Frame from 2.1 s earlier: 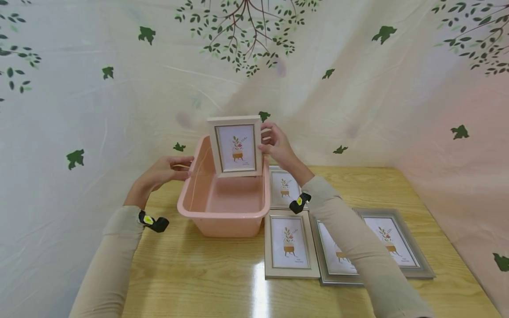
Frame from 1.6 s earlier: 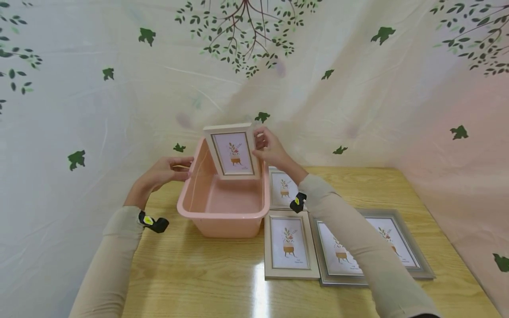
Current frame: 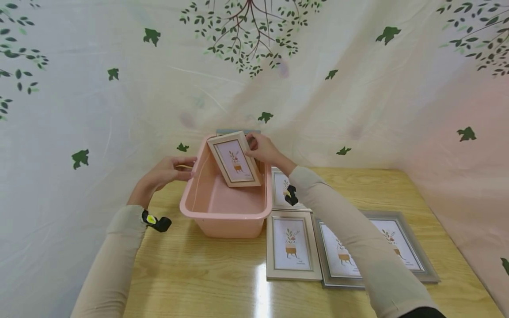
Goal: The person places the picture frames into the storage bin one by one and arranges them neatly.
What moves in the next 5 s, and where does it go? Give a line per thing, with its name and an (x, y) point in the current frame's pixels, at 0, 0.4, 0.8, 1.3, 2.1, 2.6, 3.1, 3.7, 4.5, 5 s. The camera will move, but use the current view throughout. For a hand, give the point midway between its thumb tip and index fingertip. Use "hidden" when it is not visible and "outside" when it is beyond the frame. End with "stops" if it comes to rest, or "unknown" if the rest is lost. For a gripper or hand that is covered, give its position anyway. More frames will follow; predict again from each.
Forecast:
right hand: (246, 146) (242, 138) (249, 142) (254, 142) (255, 143) (255, 143) (255, 142) (256, 142) (272, 135) (292, 147)

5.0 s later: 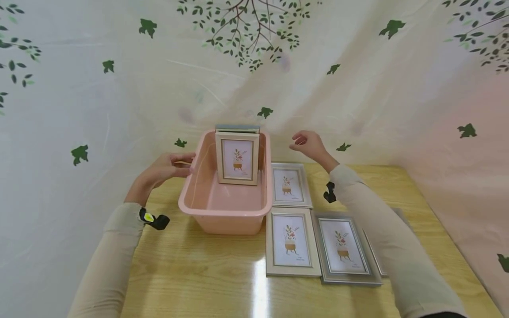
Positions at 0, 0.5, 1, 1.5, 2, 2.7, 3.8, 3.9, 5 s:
right hand: (292, 143) (304, 162) (305, 171) (304, 176) (303, 175) (300, 176) (298, 162) (298, 162) (301, 159)

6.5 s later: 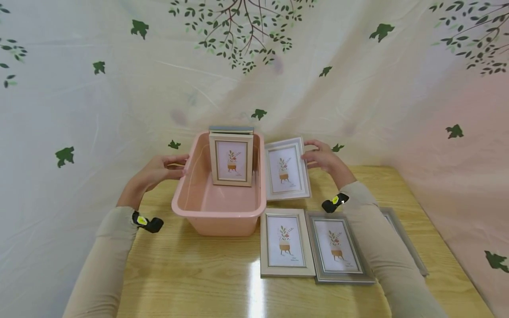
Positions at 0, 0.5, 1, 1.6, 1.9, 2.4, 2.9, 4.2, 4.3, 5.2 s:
silver-white picture frame: (285, 170) (291, 161) (295, 147) (293, 126) (286, 121) (265, 121) (244, 128) (234, 140) (233, 142) (230, 152)
right hand: (302, 151) (308, 140) (316, 125) (319, 105) (314, 101) (295, 103) (273, 109) (261, 123) (260, 124) (255, 135)

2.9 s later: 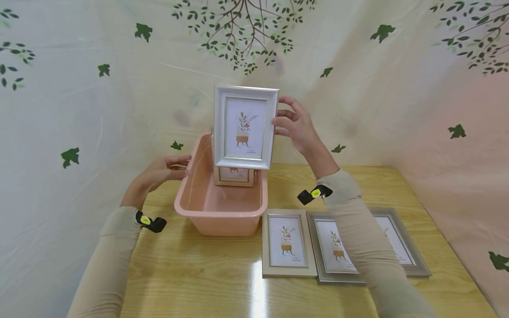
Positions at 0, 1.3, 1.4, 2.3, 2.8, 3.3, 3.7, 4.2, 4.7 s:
silver-white picture frame: (245, 128) (236, 140) (235, 142) (232, 152) (231, 157) (230, 161) (228, 165) (226, 168) (227, 169)
right hand: (274, 109) (262, 123) (261, 124) (257, 135) (253, 141) (251, 147) (247, 151) stops

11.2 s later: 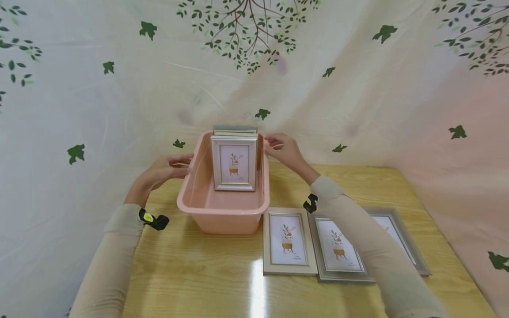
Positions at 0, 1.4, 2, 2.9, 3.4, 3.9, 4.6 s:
beige wooden picture frame: (288, 240) (288, 240) (287, 239) (287, 238) (287, 231) (286, 226) (286, 223)
right hand: (266, 143) (294, 207) (294, 213) (293, 212) (294, 205) (293, 199) (293, 195)

